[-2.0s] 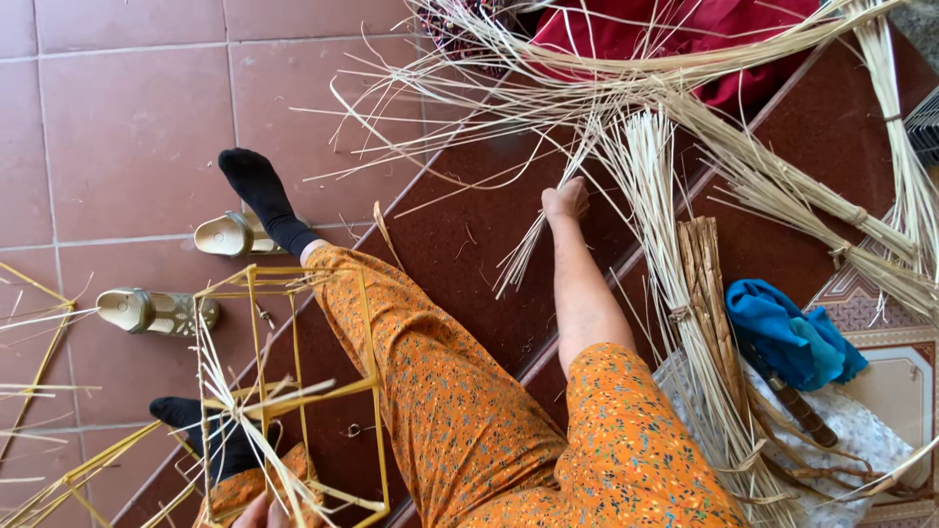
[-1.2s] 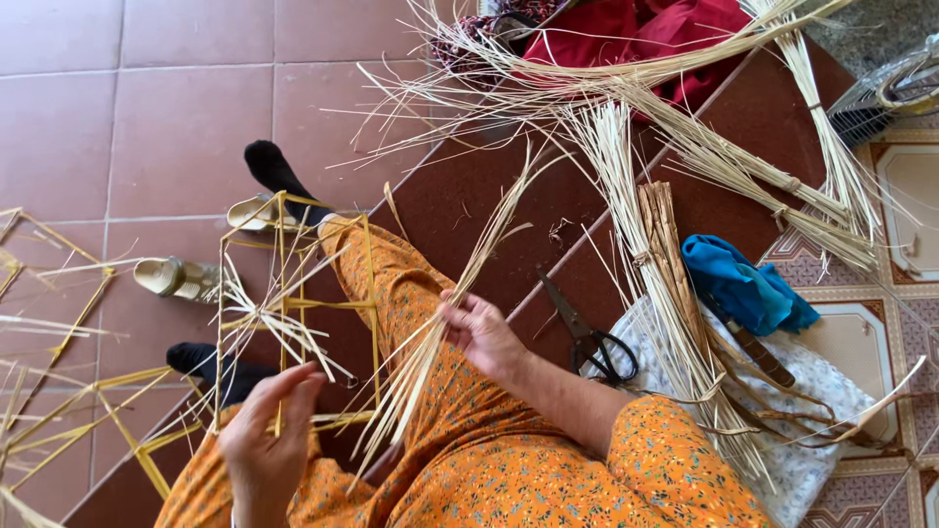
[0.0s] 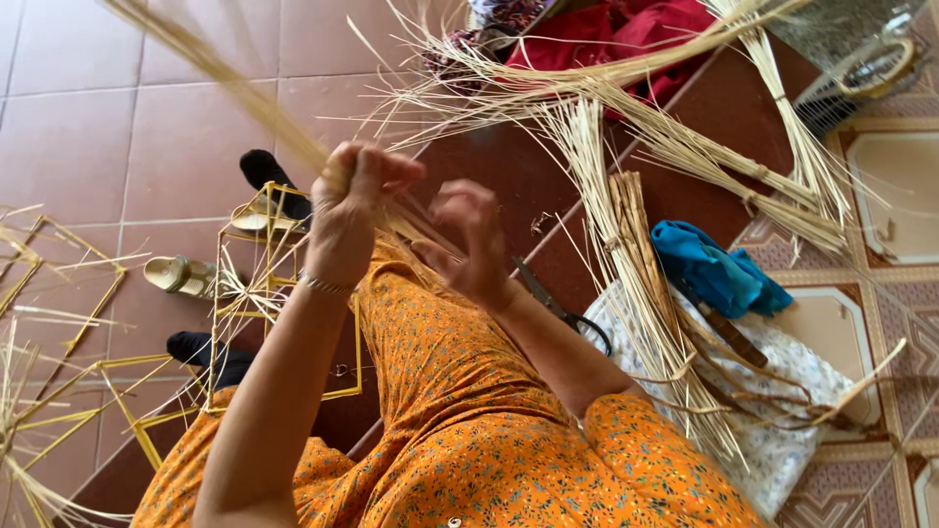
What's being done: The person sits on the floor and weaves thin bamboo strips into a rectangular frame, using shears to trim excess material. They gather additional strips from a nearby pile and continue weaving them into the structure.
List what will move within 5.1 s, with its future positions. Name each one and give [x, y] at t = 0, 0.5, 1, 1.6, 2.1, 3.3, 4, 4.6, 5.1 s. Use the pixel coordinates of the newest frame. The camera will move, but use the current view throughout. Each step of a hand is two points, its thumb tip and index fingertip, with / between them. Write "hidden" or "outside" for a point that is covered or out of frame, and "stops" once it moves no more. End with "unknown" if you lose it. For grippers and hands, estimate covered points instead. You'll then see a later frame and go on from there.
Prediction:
loose bunch of thin bamboo strips: [301, 147] [421, 113] [446, 154] [387, 117] [475, 92] [416, 159] [419, 166] [426, 162] [414, 175]
bundle of brown bark strips: [660, 286] [660, 286] [660, 286] [660, 286] [660, 286] [653, 300] [662, 286] [654, 288] [692, 269]
left hand: [372, 156]/[389, 163] [461, 141]/[462, 144] [466, 183]/[460, 181] [416, 129]/[418, 133] [453, 230]/[464, 228] [408, 253]/[423, 258] [411, 260]/[426, 264] [412, 259]/[428, 264] [406, 262]/[420, 266]
right hand: [418, 239]/[427, 207] [445, 191]/[438, 184] [445, 222]/[455, 215] [448, 188]/[433, 197] [468, 152]/[450, 147] [625, 267]/[631, 267] [635, 262]/[645, 259] [632, 267]/[640, 269] [676, 258]/[674, 253]

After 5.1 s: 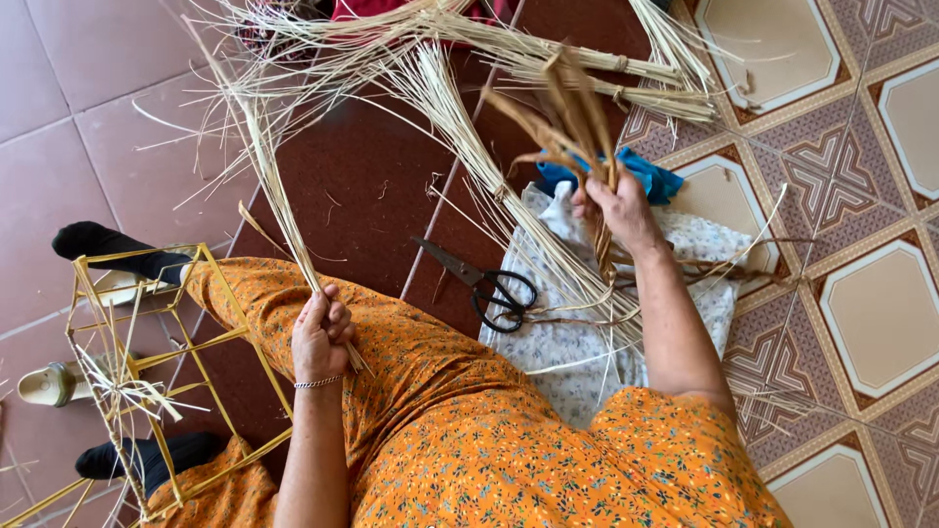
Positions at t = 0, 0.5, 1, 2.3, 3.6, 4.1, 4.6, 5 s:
loose bunch of thin bamboo strips: [279, 198] [267, 211] [420, 161] hidden [16, 139] [222, 149] [225, 179] [246, 180]
bundle of brown bark strips: [605, 191] [622, 139] [489, 263] [321, 264] [172, 268] [601, 228] [863, 203] [797, 232]
left hand: [315, 295]/[333, 293] [306, 292]/[324, 290] [454, 294]/[424, 248] [217, 255]/[237, 259] [110, 218]/[151, 231] [240, 247]/[263, 248] [240, 273]/[258, 273] [257, 278]/[274, 279]
right hand: [587, 183]/[583, 177] [595, 137]/[584, 126] [449, 262]/[446, 241] [838, 172]/[818, 174] [327, 306]/[298, 295] unknown

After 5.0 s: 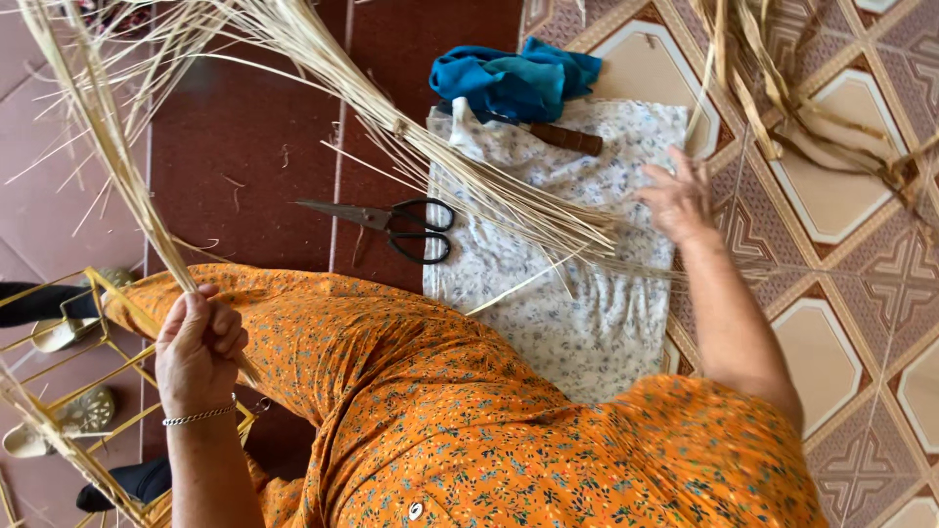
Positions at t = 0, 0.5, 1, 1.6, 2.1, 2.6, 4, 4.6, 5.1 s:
loose bunch of thin bamboo strips: [132, 191] [136, 204] [132, 221] [174, 175] [226, 183] [221, 184] [399, 182] [355, 143] [257, 86]
small bunch of pale bamboo strips: hidden hidden hidden [650, 274] [542, 240] [539, 186] [506, 212] [485, 172] outside
single pale bamboo strip: [695, 117] [701, 219] hidden hidden hidden hidden hidden hidden hidden
left hand: [191, 295]/[210, 291] [191, 302]/[211, 296] [190, 302]/[206, 298] [232, 276]/[250, 271] [270, 280]/[286, 275] [272, 284]/[289, 277] [340, 280]/[345, 281] [331, 271]/[348, 282] [304, 227]/[327, 230]
right hand: [647, 201]/[634, 197] [792, 197]/[782, 200] unknown

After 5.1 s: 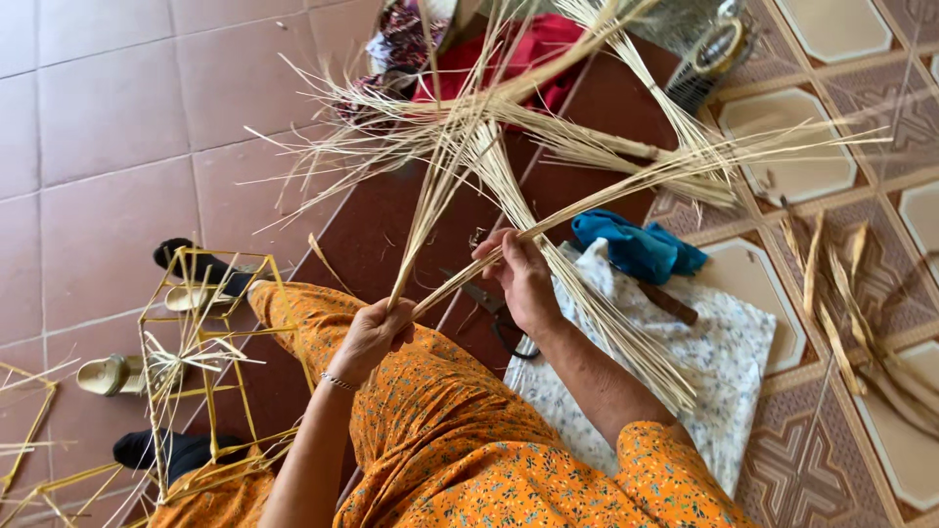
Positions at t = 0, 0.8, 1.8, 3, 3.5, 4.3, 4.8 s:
loose bunch of thin bamboo strips: [428, 205] [214, 233] [239, 234] [315, 207] [341, 240] [305, 261] [322, 223]
small bunch of pale bamboo strips: [594, 201] [401, 117] [351, 133] [248, 203] [287, 241] [257, 229] [295, 184]
left hand: [408, 305]/[420, 315] [270, 281]/[282, 272] [285, 299]/[306, 298] [335, 258]/[369, 244] [374, 282]/[397, 274] [371, 353]/[392, 357] [370, 378]/[391, 381]
right hand: [512, 233]/[491, 242] [452, 98]/[428, 113] [381, 146]/[380, 147] unknown

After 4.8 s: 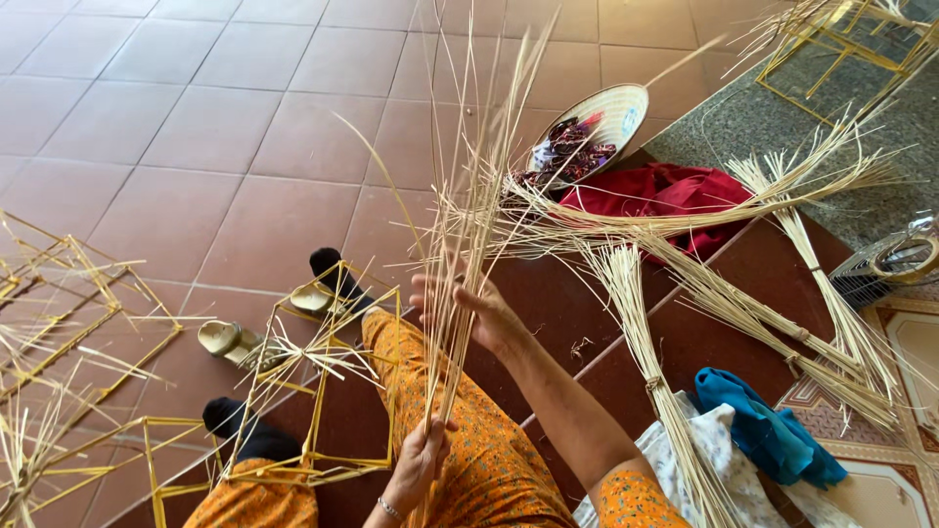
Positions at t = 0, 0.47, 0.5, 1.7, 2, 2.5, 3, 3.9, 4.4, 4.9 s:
loose bunch of thin bamboo strips: [455, 271] [463, 285] [463, 286] [392, 324] [352, 313] [445, 321] [453, 321] [546, 329] [539, 340] [535, 311]
small bunch of pale bamboo strips: [481, 249] [504, 259] [504, 260] [584, 251] [745, 261] outside [904, 465] outside stops
left hand: [438, 423]/[454, 433] [425, 442]/[442, 447] [425, 442]/[443, 446] [432, 401]/[451, 392] [406, 405]/[421, 401] [411, 413]/[425, 408] [417, 414]/[432, 413] [476, 406]/[488, 406] [473, 421]/[485, 420] [464, 411]/[471, 403]
right hand: [461, 290]/[443, 251] [459, 308]/[440, 283] [460, 308]/[439, 284] [498, 338]/[482, 338] [695, 310]/[687, 296] outside [880, 512]/[890, 498] [538, 371]/[529, 339] [515, 359]/[510, 359] [488, 375]/[480, 360]

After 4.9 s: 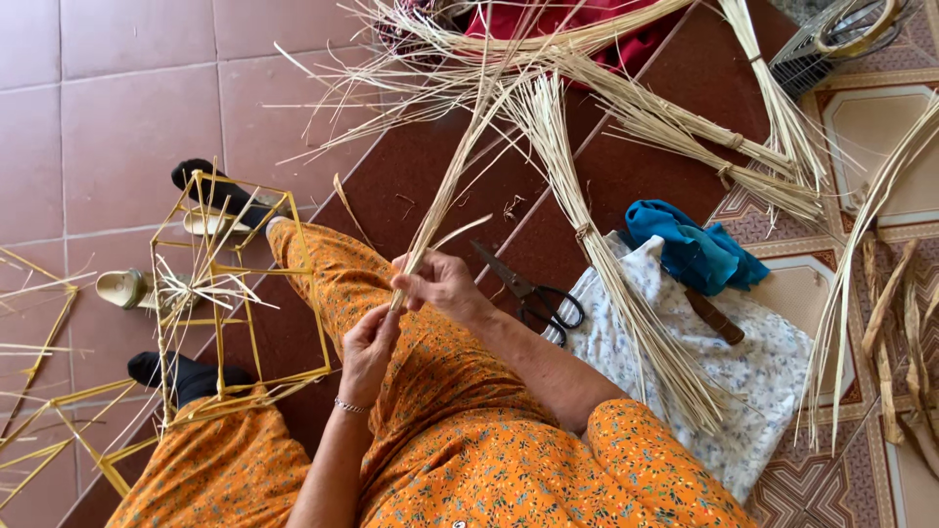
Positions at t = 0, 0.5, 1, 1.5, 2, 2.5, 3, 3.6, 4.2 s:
loose bunch of thin bamboo strips: [445, 198] [449, 215] [455, 209] [473, 242] [465, 225] [448, 219] [457, 213] [444, 226] [484, 215]
left hand: [394, 318]/[401, 309] [371, 340]/[389, 340] [366, 340]/[380, 333] [376, 350]/[389, 349] [362, 326]/[370, 317] [370, 315]/[383, 315] [388, 312]/[403, 310] [417, 285]/[422, 276] [381, 245]/[389, 251]
right hand: [404, 279]/[395, 265] [517, 149]/[494, 129] [518, 150]/[510, 148] [520, 163]/[501, 146] [538, 162]/[525, 163] [540, 179]/[533, 172] [445, 222]/[439, 224] [429, 239]/[426, 243] [478, 200]/[473, 213]

